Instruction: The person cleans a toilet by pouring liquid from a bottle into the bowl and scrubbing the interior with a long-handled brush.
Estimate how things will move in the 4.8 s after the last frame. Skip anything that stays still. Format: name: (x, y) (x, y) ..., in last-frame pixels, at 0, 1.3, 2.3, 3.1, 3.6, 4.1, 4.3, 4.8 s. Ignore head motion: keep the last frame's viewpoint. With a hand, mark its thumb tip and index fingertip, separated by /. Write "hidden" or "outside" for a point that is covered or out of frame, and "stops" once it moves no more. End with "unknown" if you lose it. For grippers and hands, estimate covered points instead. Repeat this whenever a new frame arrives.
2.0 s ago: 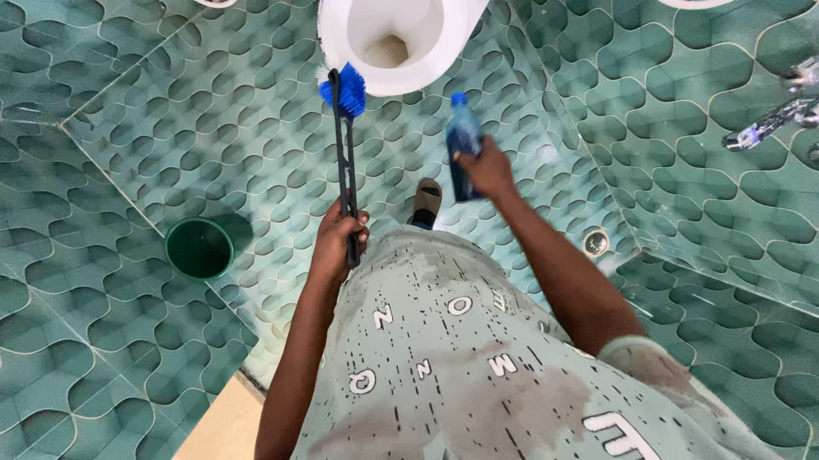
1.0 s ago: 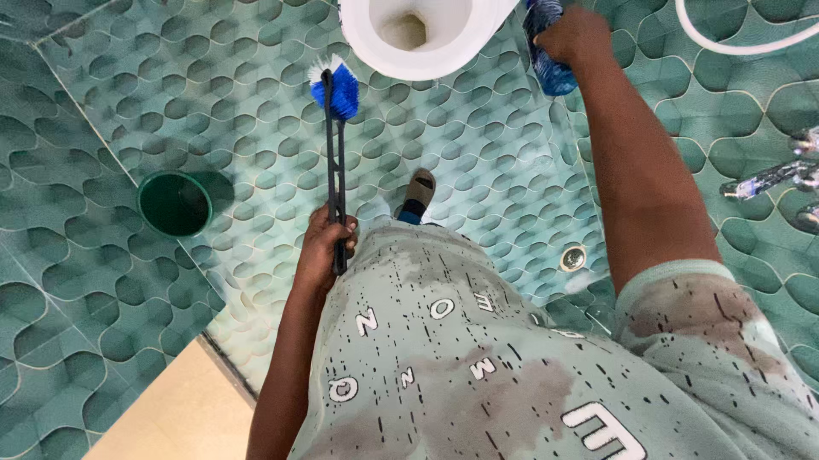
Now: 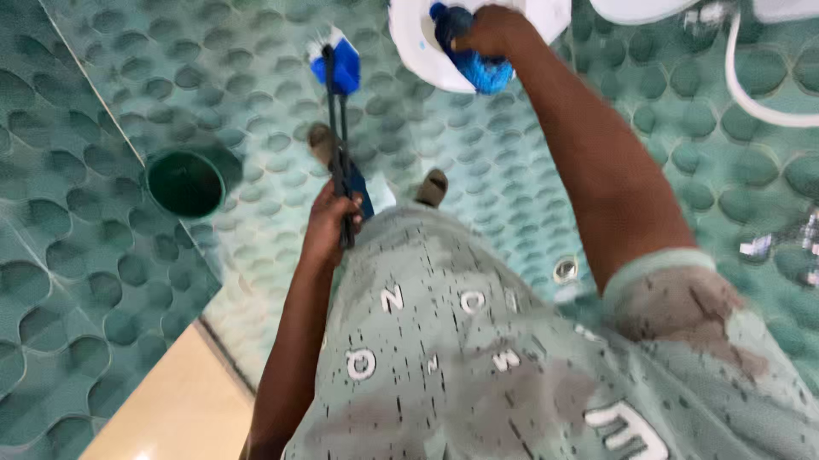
black toilet brush with blue bristles: (338, 128) (356, 31) outside outside outside outside outside outside
blue cleaning liquid bottle: (470, 49) hidden (613, 41) outside hidden hidden hidden hidden
left hand: (352, 207)/(353, 182) (353, 121)/(360, 101) (416, 90)/(420, 76) (481, 63)/(495, 15) (518, 68)/(534, 33) (536, 61)/(552, 27) (546, 57)/(563, 20) (542, 62)/(559, 8)

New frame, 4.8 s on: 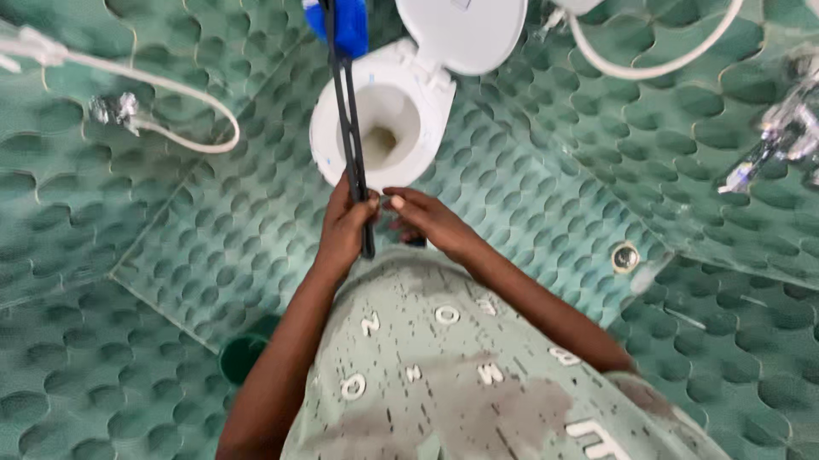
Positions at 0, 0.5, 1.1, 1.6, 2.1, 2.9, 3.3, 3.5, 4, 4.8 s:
black toilet brush with blue bristles: (347, 115) (276, 195) (233, 336) (268, 387) (274, 364) (288, 341) (348, 288) (384, 266) (289, 239) (133, 158)
left hand: (373, 201)/(366, 159) (321, 278)/(302, 249) (297, 356)/(286, 335) (300, 403)/(310, 383) (279, 392)/(295, 376) (309, 401)/(332, 384) (363, 368)/(379, 357) (389, 350)/(403, 340) (312, 293)/(321, 283) (121, 118)/(98, 94)
right hand: (401, 193)/(387, 187) (318, 279)/(314, 261) (284, 355)/(280, 352) (304, 397)/(307, 393) (292, 379)/(294, 371) (320, 373)/(324, 354) (374, 338)/(374, 323) (398, 314)/(404, 294) (320, 289)/(322, 271) (147, 183)/(149, 189)

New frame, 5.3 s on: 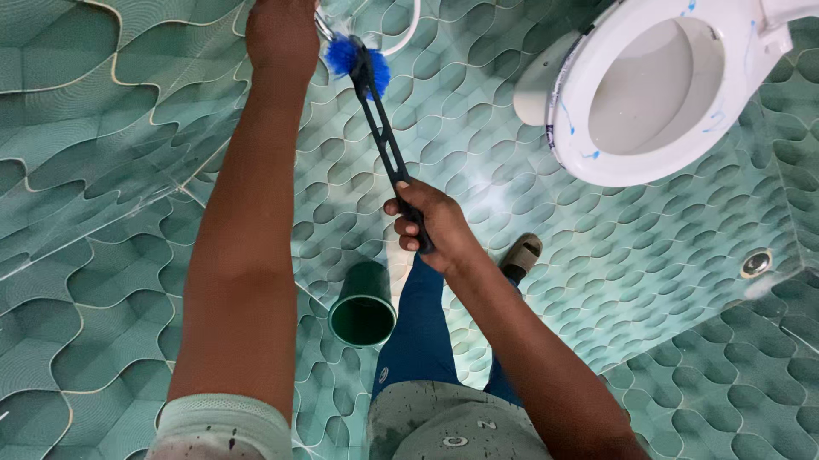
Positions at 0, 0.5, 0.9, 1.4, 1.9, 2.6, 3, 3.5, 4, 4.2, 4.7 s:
black toilet brush with blue bristles: (383, 134) (392, 134) (437, 122) (620, 224) (664, 183) (657, 172) (751, 127) (747, 118) (705, 118) (702, 94) (765, 104)
left hand: (302, 14)/outside (293, 17)/outside (299, 21)/outside (400, 297)/(376, 269) (626, 324)/(611, 291) (640, 324)/(620, 303) (652, 330)/(625, 299) (652, 308)/(627, 278) (702, 211)/(651, 196) (681, 177)/(655, 183) (698, 177)/(662, 174)
right hand: (404, 182)/(398, 190) (413, 182)/(406, 191) (459, 216)/(472, 171) (617, 305)/(641, 273) (649, 269)/(679, 234) (674, 242)/(688, 205) (705, 198)/(741, 164) (689, 187)/(714, 158) (662, 190)/(692, 161) (658, 184)/(690, 155) (711, 165)/(748, 144)

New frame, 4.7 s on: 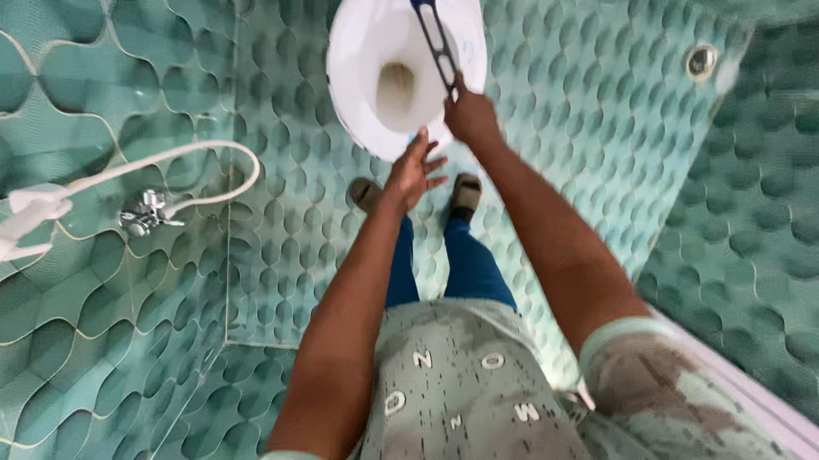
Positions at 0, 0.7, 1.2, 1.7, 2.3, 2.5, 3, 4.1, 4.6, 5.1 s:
black toilet brush with blue bristles: (438, 45) (486, 62) (491, 15) outside (550, 94) (565, 29) (548, 10) (522, 115) (492, 149) (466, 149)
left hand: (421, 133)/(427, 133) (466, 141)/(466, 139) (548, 99)/(532, 107) (586, 84)/(568, 95) (636, 135)/(598, 141) (645, 114)/(607, 121) (647, 102)/(616, 102) (600, 130)/(581, 118) (544, 131)/(538, 124) (527, 139)/(517, 128)
right hand: (448, 104)/(459, 70) (493, 126)/(507, 90) (533, 77)/(529, 36) (573, 47)/(564, 12) (614, 103)/(595, 78) (609, 74)/(595, 42) (591, 39)/(576, 9) (597, 111)/(561, 91) (535, 128)/(504, 117) (548, 140)/(510, 125)

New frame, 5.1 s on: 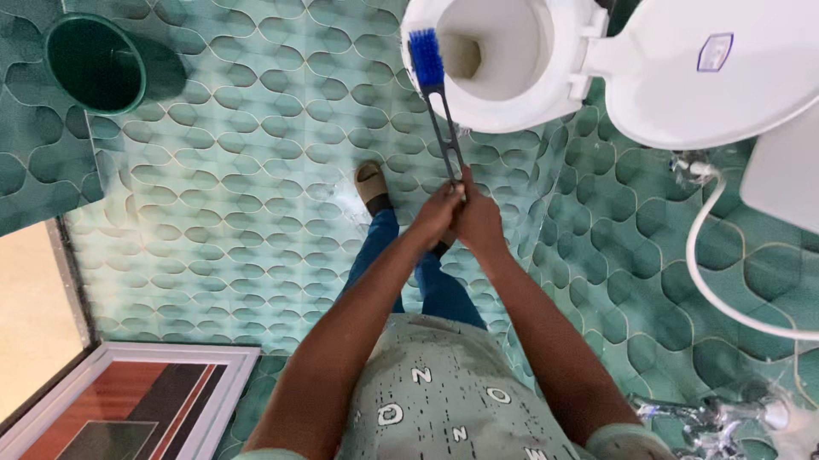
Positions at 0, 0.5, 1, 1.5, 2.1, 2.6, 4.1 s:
black toilet brush with blue bristles: (440, 118) (474, 59) (503, 64) (488, 70) (514, 174) (539, 176) (619, 136)
left hand: (456, 181)/(457, 175) (465, 160)/(460, 149) (467, 126)/(462, 126) (468, 127)/(468, 123) (498, 228)/(501, 238) (497, 229)/(499, 240) (554, 210)/(549, 213)
right hand: (455, 202)/(468, 161) (473, 136)/(495, 109) (482, 124)/(509, 100) (469, 115)/(493, 93) (494, 241)/(521, 214) (502, 233)/(522, 220) unknown

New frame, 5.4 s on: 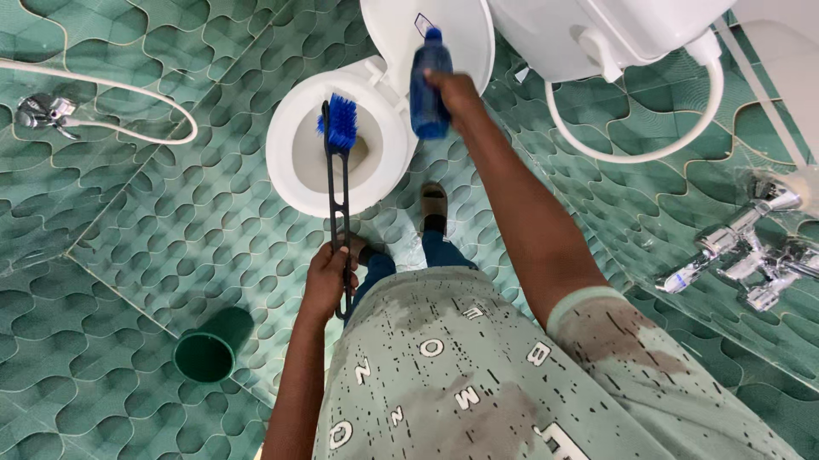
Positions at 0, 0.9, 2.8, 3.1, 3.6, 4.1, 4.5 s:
black toilet brush with blue bristles: (338, 198) (339, 201) (357, 164) (320, 197) (267, 249) (209, 372) (225, 404)
blue cleaning liquid bottle: (430, 87) (432, 121) hidden hidden hidden hidden hidden
left hand: (344, 247)/(352, 251) (346, 251)/(354, 256) (365, 239)/(377, 232) (347, 249)/(359, 238) (309, 284)/(318, 270) (275, 363)/(281, 347) (260, 385)/(270, 367)
right hand: (427, 69)/(424, 81) (429, 106)/(426, 114) outside (485, 160)/(526, 115) (331, 310)/(342, 296) (286, 370)/(286, 355) (253, 397)/(255, 384)

